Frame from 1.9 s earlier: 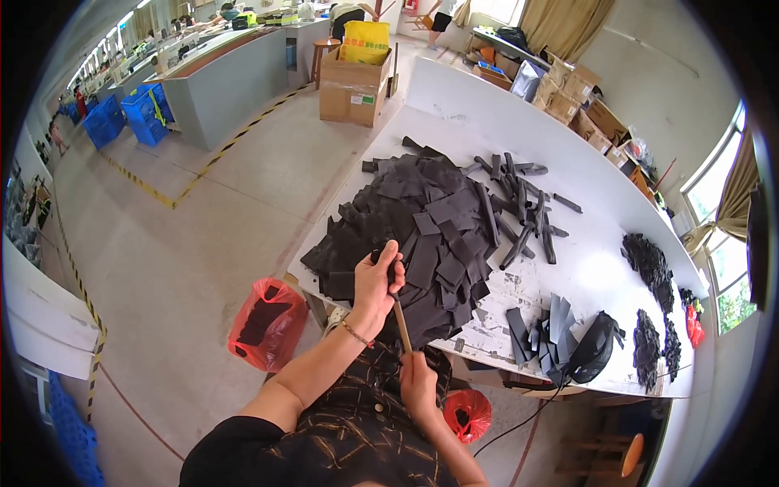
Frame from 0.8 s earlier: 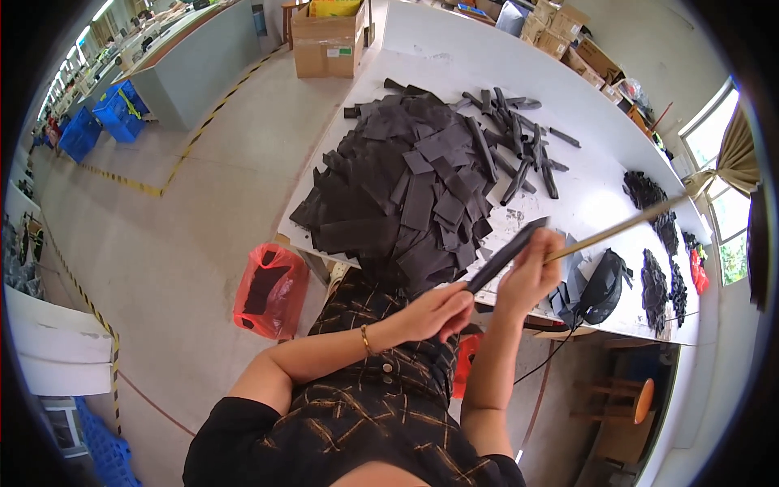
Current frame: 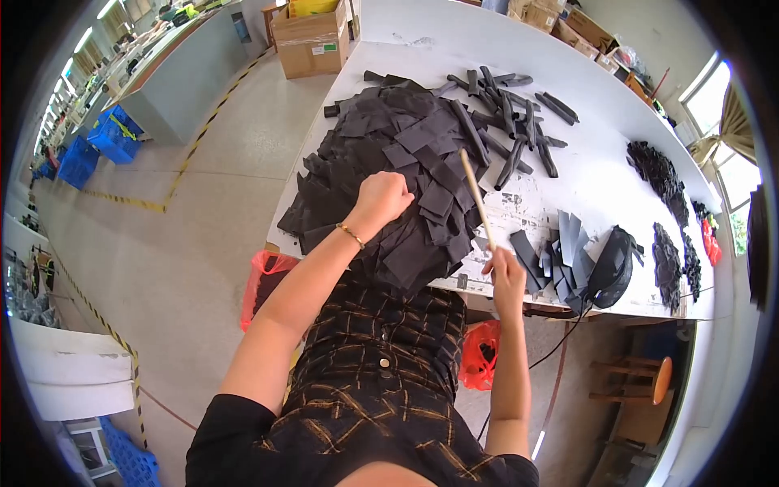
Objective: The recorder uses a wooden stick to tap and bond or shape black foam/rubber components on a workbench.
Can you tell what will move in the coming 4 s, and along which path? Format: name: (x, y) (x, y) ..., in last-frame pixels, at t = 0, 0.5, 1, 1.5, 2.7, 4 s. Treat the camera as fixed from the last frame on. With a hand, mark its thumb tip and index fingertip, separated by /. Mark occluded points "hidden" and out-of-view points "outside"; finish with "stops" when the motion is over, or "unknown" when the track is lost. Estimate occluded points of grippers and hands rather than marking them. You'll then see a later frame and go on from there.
wooden stick: (478, 205) (431, 262) (388, 230) (413, 297) (420, 275) (402, 209)
black fabric sleeve: hidden (402, 205) (389, 237) (389, 254) (379, 191) (412, 266)
left hand: (412, 197)/(400, 194) (402, 184)/(390, 193) (397, 223)/(414, 233) (380, 199)/(401, 209) (286, 176)/(331, 177) (391, 191)/(397, 209)
right hand: (498, 251)/(488, 253) (453, 310)/(457, 293) (419, 285)/(418, 268) (434, 345)/(434, 346) (444, 325)/(441, 330) (407, 275)/(403, 259)

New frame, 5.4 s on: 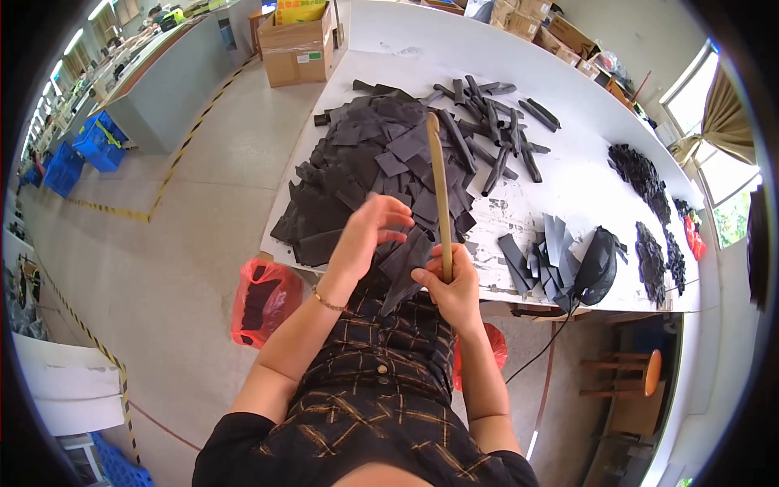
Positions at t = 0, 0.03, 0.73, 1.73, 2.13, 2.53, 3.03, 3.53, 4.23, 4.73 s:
wooden stick: (441, 195) (439, 195) (499, 206) (455, 224) (393, 218) (397, 276) (406, 284) (455, 191) (463, 141) (450, 184)
black fabric sleeve: hidden hidden hidden (442, 214) (396, 227) (388, 244) (369, 228) (420, 273) (435, 267) (412, 273)
left hand: (400, 212)/(402, 223) (409, 219)/(410, 230) (448, 197)/(450, 193) (477, 264)/(476, 258) (407, 215)/(418, 216) (382, 202)/(390, 207) (319, 174)/(337, 177) (435, 239)/(439, 221) (436, 239)/(438, 229) (425, 223)/(426, 230)
right hand: (414, 275)/(432, 257) (414, 277)/(430, 259) (510, 252)/(509, 250) (476, 276)/(475, 259) (420, 276)/(421, 253) (409, 317)/(404, 316) (429, 333)/(436, 336) (437, 245)/(435, 241) (454, 221)/(463, 216) (429, 252)/(433, 255)

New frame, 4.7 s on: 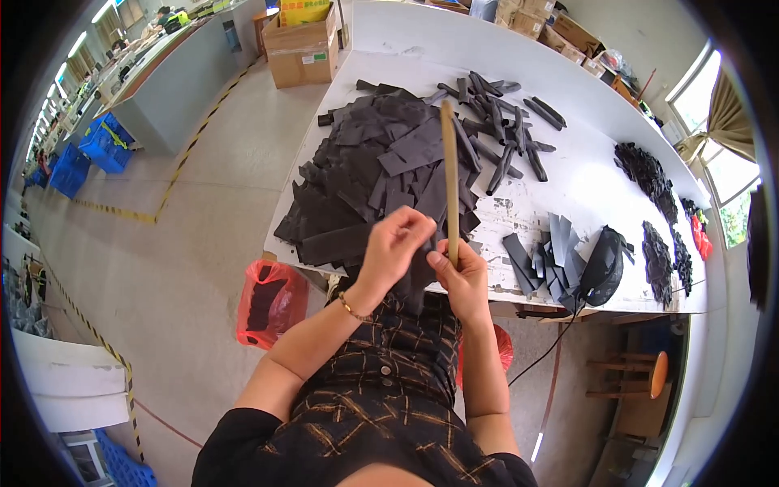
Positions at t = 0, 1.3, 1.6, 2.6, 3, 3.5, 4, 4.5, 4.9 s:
wooden stick: (452, 183) (455, 255) (441, 252) (398, 317) (399, 260) (391, 206) (388, 204) (392, 209) (383, 270)
black fabric sleeve: (416, 273) (486, 112) (486, 112) (486, 112) (486, 112) (486, 112) (486, 112) (486, 112) hidden
black fabric sleeve: hidden (414, 185) (412, 193) (283, 155) (333, 173) (381, 207) (376, 204) (378, 206) (355, 215)
left hand: (427, 222)/(428, 229) (422, 163)/(412, 167) (413, 167)/(405, 174) (293, 150)/(314, 154) (329, 156)/(347, 158) (395, 204)/(407, 217) (387, 213)/(401, 223) (385, 214)/(398, 220) (358, 196)/(368, 211)
right hand: (431, 252)/(436, 254) (477, 309)/(478, 300) (461, 303)/(462, 294) (420, 352)/(413, 353) (428, 320)/(424, 318) (412, 268)/(410, 268) (405, 267)/(403, 261) (400, 274)/(400, 272) (394, 307)/(392, 311)

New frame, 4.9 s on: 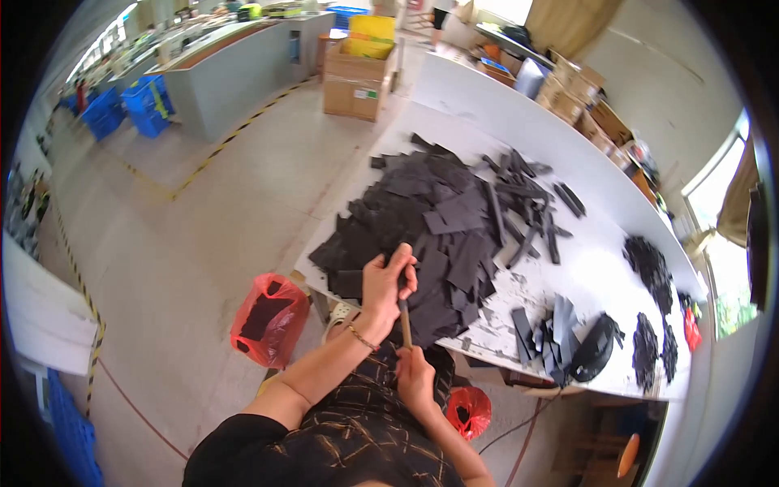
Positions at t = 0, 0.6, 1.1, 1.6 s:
wooden stick: (404, 317) (432, 333) (413, 359) (409, 277)
black fabric sleeve: (398, 262) (415, 280) (379, 285) (399, 306)
left hand: (405, 246)/(409, 261) (403, 240)/(417, 248) (367, 216)/(374, 225) (378, 217)/(383, 234)
right hand: (406, 352)/(403, 355) (439, 378)/(433, 387) (435, 405)/(432, 413) (399, 352)/(408, 344)

